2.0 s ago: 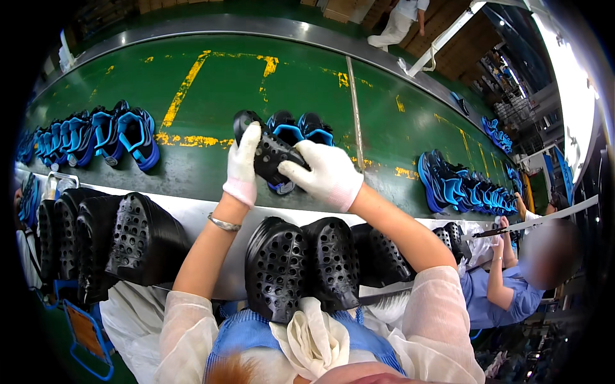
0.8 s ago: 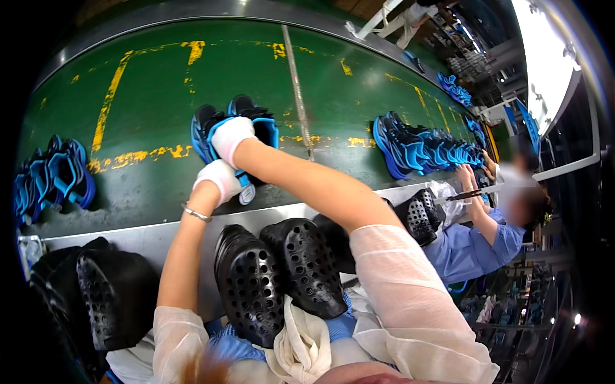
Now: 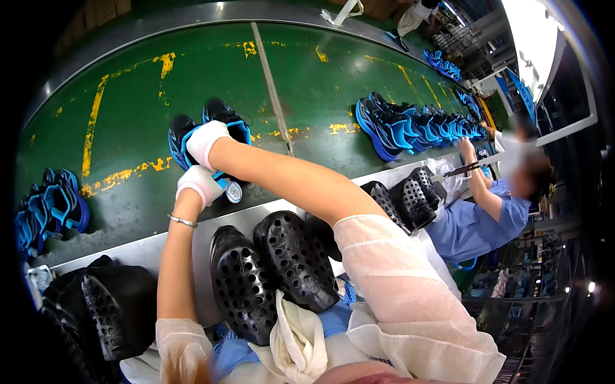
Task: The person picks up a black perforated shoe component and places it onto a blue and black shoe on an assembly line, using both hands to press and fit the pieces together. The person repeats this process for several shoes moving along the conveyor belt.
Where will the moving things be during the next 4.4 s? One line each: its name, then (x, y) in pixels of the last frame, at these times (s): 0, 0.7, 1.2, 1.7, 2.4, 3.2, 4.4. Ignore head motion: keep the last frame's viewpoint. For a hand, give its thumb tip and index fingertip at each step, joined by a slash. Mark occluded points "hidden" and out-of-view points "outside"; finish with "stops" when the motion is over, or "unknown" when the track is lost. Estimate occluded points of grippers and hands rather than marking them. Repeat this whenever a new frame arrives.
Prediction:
blue and black shoe with round tag: (190, 149) (161, 153) (141, 160) stops
blue and black shoe: (228, 125) (228, 125) (228, 125) (228, 125) (228, 125) (228, 125) (219, 135)
black perforated shoe insert: hidden hidden (431, 186) (428, 185) (445, 166) (230, 156) hidden
left hand: (226, 181)/(216, 182) (180, 170)/(171, 163) (187, 195)/(177, 174) (202, 210)/(195, 196) (214, 202)/(208, 191) (230, 162)/(239, 150) (257, 168)/(246, 164)
right hand: (200, 156)/(199, 153) (438, 172)/(437, 167) (446, 200)/(449, 196) (428, 197)/(437, 187) (449, 184)/(460, 176) (265, 182)/(273, 159) (232, 145)/(235, 143)

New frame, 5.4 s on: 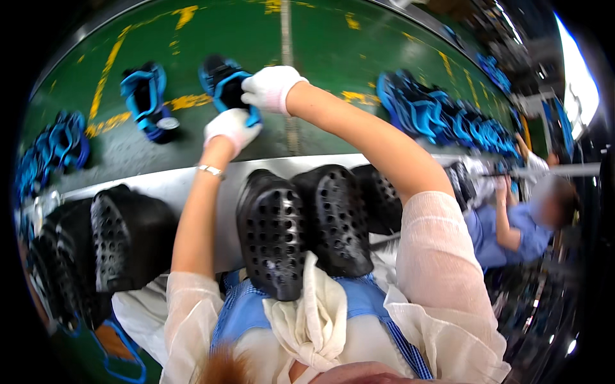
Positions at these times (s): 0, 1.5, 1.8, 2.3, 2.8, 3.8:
blue and black shoe: (229, 88) (172, 93) stops
blue and black shoe with round tag: (404, 106) (330, 88) (281, 92) (279, 93) (275, 90) (273, 91)
blue and black shoe: hidden (371, 84) (322, 79) (320, 95) stops
black perforated shoe insert: hidden hidden hidden hidden (476, 182) (481, 167)
left hand: (260, 121)/(249, 122) (242, 153)/(241, 148) (244, 151)/(245, 147) (249, 152)/(249, 147) (274, 121)/(274, 108) (274, 124)/(269, 101)
right hand: (253, 96)/(261, 95) (354, 86)/(359, 87) (305, 97)/(322, 93) (411, 118)/(410, 108) (487, 192)/(488, 187) (486, 194)/(494, 182)

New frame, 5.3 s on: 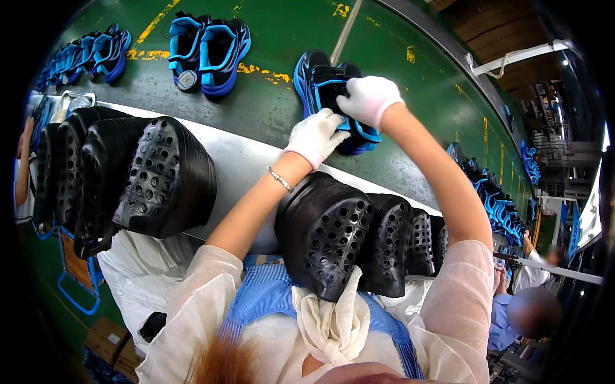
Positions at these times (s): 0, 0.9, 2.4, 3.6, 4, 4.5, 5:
blue and black shoe with round tag: (317, 88) (315, 87) (310, 73) (293, 75) stops
blue and black shoe: (357, 120) (357, 120) (357, 120) (357, 120) (357, 120) (345, 89) (343, 95)
black perforated shoe insert: hidden hidden (472, 250) (389, 118) (372, 109) (391, 120) (355, 105)
left hand: (345, 135)/(342, 123) (334, 136)/(319, 128) (328, 118)/(330, 103) (390, 130)/(400, 109) (382, 121)/(388, 108) (358, 133)/(351, 120) (366, 143)/(358, 135)
right hand: (344, 99)/(356, 103) (318, 100)/(325, 95) (466, 266)/(475, 258) (409, 168)/(423, 141) (389, 150)/(402, 135) (410, 133)/(416, 136) (362, 105)/(371, 107)

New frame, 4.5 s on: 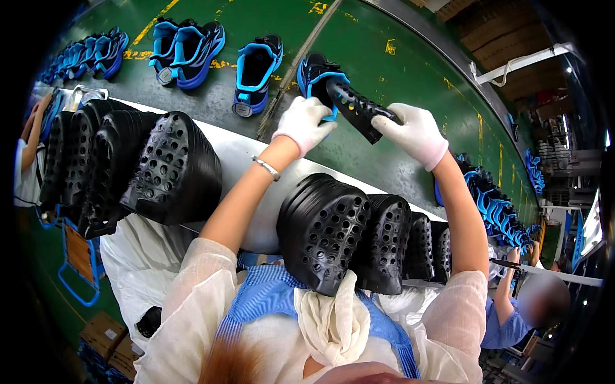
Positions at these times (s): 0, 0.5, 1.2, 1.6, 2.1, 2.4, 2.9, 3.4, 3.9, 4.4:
blue and black shoe: (319, 84) (319, 91) (314, 92) (306, 90) (284, 76) (280, 77) (280, 75) (275, 71) (251, 65) (251, 65)
blue and black shoe with round tag: (446, 170) (446, 170) (446, 170) (446, 170) (446, 170) (443, 168) (404, 141) (400, 142) (400, 142) (386, 127)
blue and black shoe: hidden hidden hidden hidden (461, 183) (465, 180) (436, 151) (412, 132) stops
black perforated shoe insert: (359, 109) (331, 100) hidden hidden hidden hidden hidden hidden hidden hidden
left hand: (332, 126)/(326, 114) (343, 137)/(336, 130) (336, 131)/(324, 133) (317, 121)/(309, 112) (299, 102)/(286, 92) (297, 101)/(284, 91) (299, 101)/(282, 91) (294, 97)/(282, 91) (386, 146)/(394, 134) (382, 152)/(390, 146)
right hand: (377, 120)/(388, 126) (336, 99)/(348, 102) (313, 99)/(316, 98) (441, 143)/(441, 138) (461, 188)/(472, 198) (463, 178)/(461, 186) (418, 149)/(423, 151) (477, 182)/(481, 170) (473, 282)/(481, 272) (466, 284)/(474, 275)

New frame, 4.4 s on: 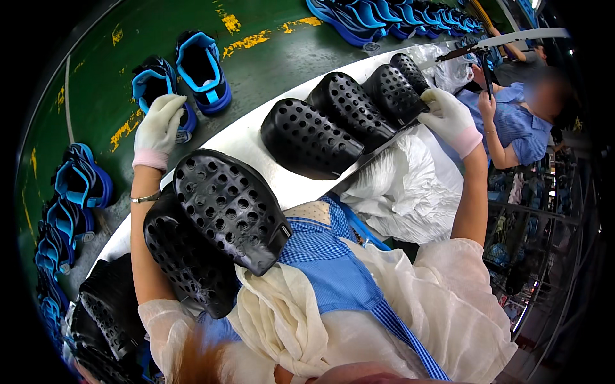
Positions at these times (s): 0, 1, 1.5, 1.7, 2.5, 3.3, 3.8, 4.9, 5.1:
blue and black shoe with round tag: (160, 93) (120, 125) (120, 125) (120, 125) (125, 121) (131, 124) (132, 123) (105, 154) (105, 154)
blue and black shoe: (203, 73) (203, 73) (203, 73) (203, 73) (203, 73) (203, 73) (203, 73) (165, 91) (162, 95)
black perforated shoe insert: (410, 74) (225, 57) (120, 139) (130, 127) hidden hidden hidden hidden hidden
left hand: (180, 113)/(182, 98) (136, 112)/(144, 82) (74, 139)/(85, 125) (85, 129)/(104, 116) (171, 135)/(162, 125) (174, 130)/(168, 128) (168, 130)/(164, 142) (181, 116)/(176, 104) (180, 120)/(174, 110)
right hand: (423, 117)/(424, 99) (288, 78)/(270, 37) (119, 158)/(130, 120) (126, 145)/(142, 110) (146, 117)/(150, 108) (144, 114)/(143, 111) (165, 75)/(173, 64) (426, 87)/(435, 77) (426, 87)/(436, 76)

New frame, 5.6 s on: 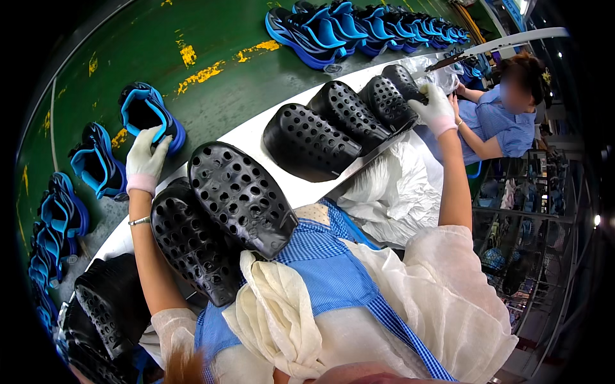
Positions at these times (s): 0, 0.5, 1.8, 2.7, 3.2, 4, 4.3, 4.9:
blue and black shoe: (151, 115) (141, 124) (126, 123) (128, 122) (124, 125) (94, 154) (121, 141) hidden
black perforated shoe insert: (405, 84) (243, 36) (149, 113) hidden hidden hidden hidden hidden
left hand: (167, 139)/(162, 128) (151, 124)/(141, 104) (170, 130)/(164, 121) (175, 136)/(174, 141) (177, 131)/(168, 139) (146, 132)/(135, 118) (209, 88)/(210, 65) (313, 63)/(310, 38)
right hand: (412, 102)/(422, 90) (283, 57)/(289, 19) (148, 100)/(172, 80) (152, 113)/(150, 112) (148, 123)/(155, 119) (410, 75)/(409, 70) (431, 93)/(432, 85) (434, 106)/(437, 95)

